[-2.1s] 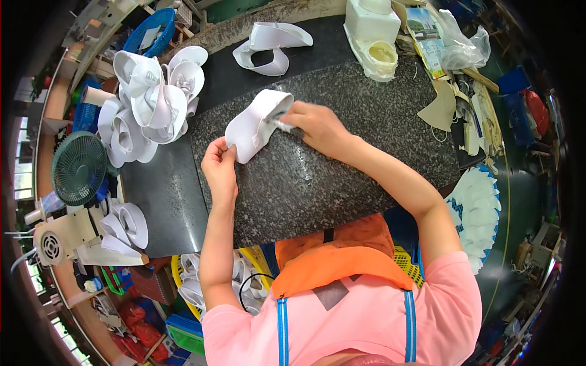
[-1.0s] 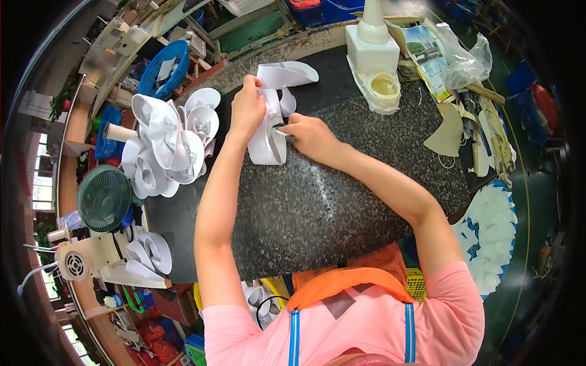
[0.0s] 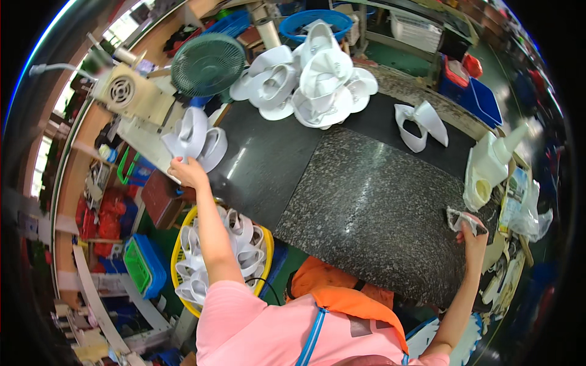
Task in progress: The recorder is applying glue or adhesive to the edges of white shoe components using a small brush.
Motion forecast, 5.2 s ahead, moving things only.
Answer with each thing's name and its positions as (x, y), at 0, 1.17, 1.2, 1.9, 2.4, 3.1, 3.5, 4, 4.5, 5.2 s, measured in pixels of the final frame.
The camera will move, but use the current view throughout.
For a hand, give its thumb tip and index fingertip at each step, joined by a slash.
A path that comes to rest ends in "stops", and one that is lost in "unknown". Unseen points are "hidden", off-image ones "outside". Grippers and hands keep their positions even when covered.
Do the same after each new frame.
small glue brush: (464, 221) (489, 187) (491, 187) (493, 191) (493, 191) (492, 187) (492, 205) (409, 185) (404, 189) (413, 203)
white shoe upper: (325, 76) (319, 84) (318, 84) (304, 87) (398, 152) (411, 183) (401, 192) stops
left hand: (189, 158)/(179, 159) (301, 68)/(312, 63) (303, 70)/(314, 65) (277, 107)/(294, 98) (366, 165)/(346, 136) (385, 202)/(399, 198) (371, 203)/(382, 199) (371, 214)/(378, 209) stops
right hand: (465, 220)/(464, 213) (490, 188)/(499, 185) (490, 188)/(501, 185) (334, 115)/(339, 86) (410, 167)/(423, 138) (496, 183)/(506, 182) (494, 203)/(498, 199) (413, 198)/(411, 183) (409, 197)/(405, 184) (419, 205)/(411, 200)

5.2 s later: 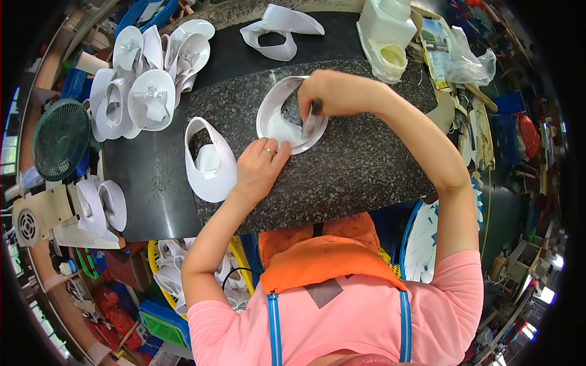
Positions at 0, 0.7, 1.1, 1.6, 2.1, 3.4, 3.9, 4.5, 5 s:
small glue brush: (312, 117) (304, 124) (313, 78) (329, 54) (324, 127) (398, 50) (418, 65) (282, 142) (281, 148)
white shoe upper: (291, 115) (265, 114) (292, 67) (282, 73) (229, 120) (135, 206) stops
white shoe upper: (210, 160) (210, 160) (210, 160) (210, 160) (210, 160) (292, 118) (286, 126) (282, 129) (282, 129)
left hand: (279, 158)/(283, 146) (238, 122)/(240, 102) (295, 27)/(302, 21) (262, 41)/(272, 30) (183, 127)/(180, 107) (285, 140)/(283, 102) (287, 171)/(290, 152) (282, 181)/(285, 165) (279, 181)/(282, 170)
right hand: (322, 115)/(308, 115) (314, 126)/(303, 116) (320, 86)/(315, 76) (337, 77)/(335, 58) (340, 137)/(324, 124) (398, 49)/(402, 45) (416, 67)/(417, 56) (300, 143)/(281, 140) (299, 147)/(280, 144)

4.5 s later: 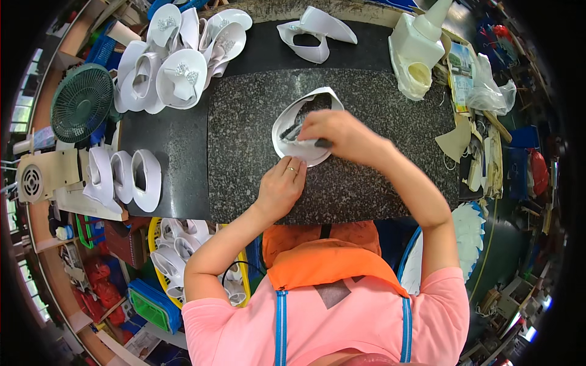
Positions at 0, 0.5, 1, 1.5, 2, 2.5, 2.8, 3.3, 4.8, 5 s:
small glue brush: (304, 139) (304, 145) (333, 111) (316, 121) (314, 87) (390, 84) (383, 95) (266, 98) (433, 73) (433, 73)
white shoe upper: (306, 127) (306, 127) (309, 124) (286, 112) (296, 87) (255, 98) (145, 153) (259, 141) (132, 171) (132, 171)
white shoe upper: (328, 25) (328, 25) (328, 25) (328, 25) (328, 25) (328, 25) (328, 25) (328, 25) (321, 28) (325, 11)
left hand: (298, 177)/(303, 162) (295, 177)/(300, 167) (298, 160)/(307, 148) (254, 112)/(257, 96) (299, 52)/(305, 50) (224, 79)/(226, 64) (116, 175)/(108, 170) (226, 148)/(222, 142) (349, 90)/(356, 81) (302, 98)/(304, 84)
right hand: (322, 143)/(304, 137) (321, 146)/(303, 140) (345, 115)/(337, 107) (328, 129)/(320, 117) (323, 103)/(314, 91) (394, 93)/(394, 75) (382, 97)/(379, 79) (266, 105)/(260, 94) (321, 33)/(325, 5) (330, 21)/(333, 8)

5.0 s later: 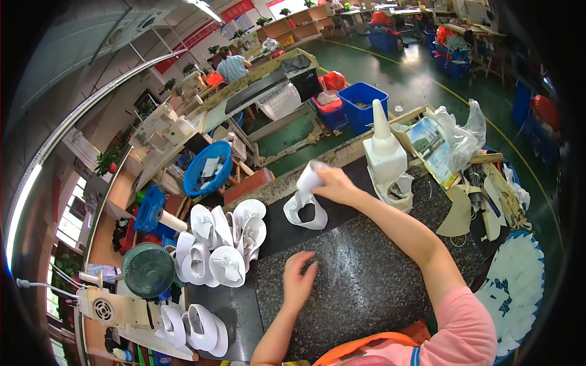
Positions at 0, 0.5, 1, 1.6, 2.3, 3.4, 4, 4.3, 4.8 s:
small glue brush: (401, 188) (401, 188) (401, 188) (401, 188) (402, 188) (309, 296) (304, 301) (314, 278) (320, 272)
white shoe upper: (311, 177) (327, 252) (329, 255) (330, 255) (314, 271) (312, 280) stops
left hand: (315, 265)/(313, 254) (301, 280)/(314, 249) (319, 291)/(313, 264) (316, 289)/(307, 277) (309, 304)/(312, 294) (310, 316)/(309, 309) stops
right hand: (314, 192)/(312, 178) (337, 214)/(324, 223) (342, 220)/(334, 222) (353, 228)/(347, 235) (406, 193)/(404, 181) (320, 289)/(304, 288) (319, 295)/(307, 298) (323, 277)/(321, 277) (332, 270)/(319, 268)

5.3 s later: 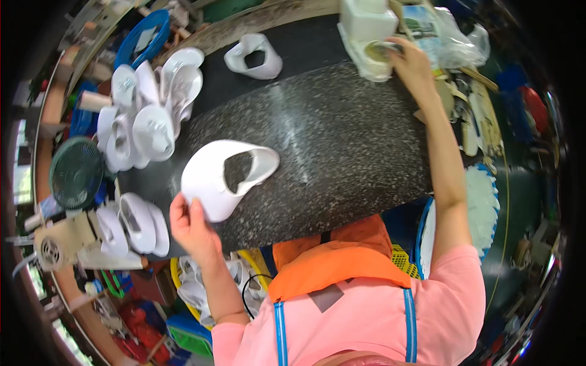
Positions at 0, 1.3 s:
small glue brush: (387, 48) (284, 169)
white shoe upper: (227, 176) (245, 169)
left hand: (195, 201)/(185, 191) (222, 183)/(212, 164)
right hand: (389, 49)/(390, 38) (305, 177)/(292, 169)

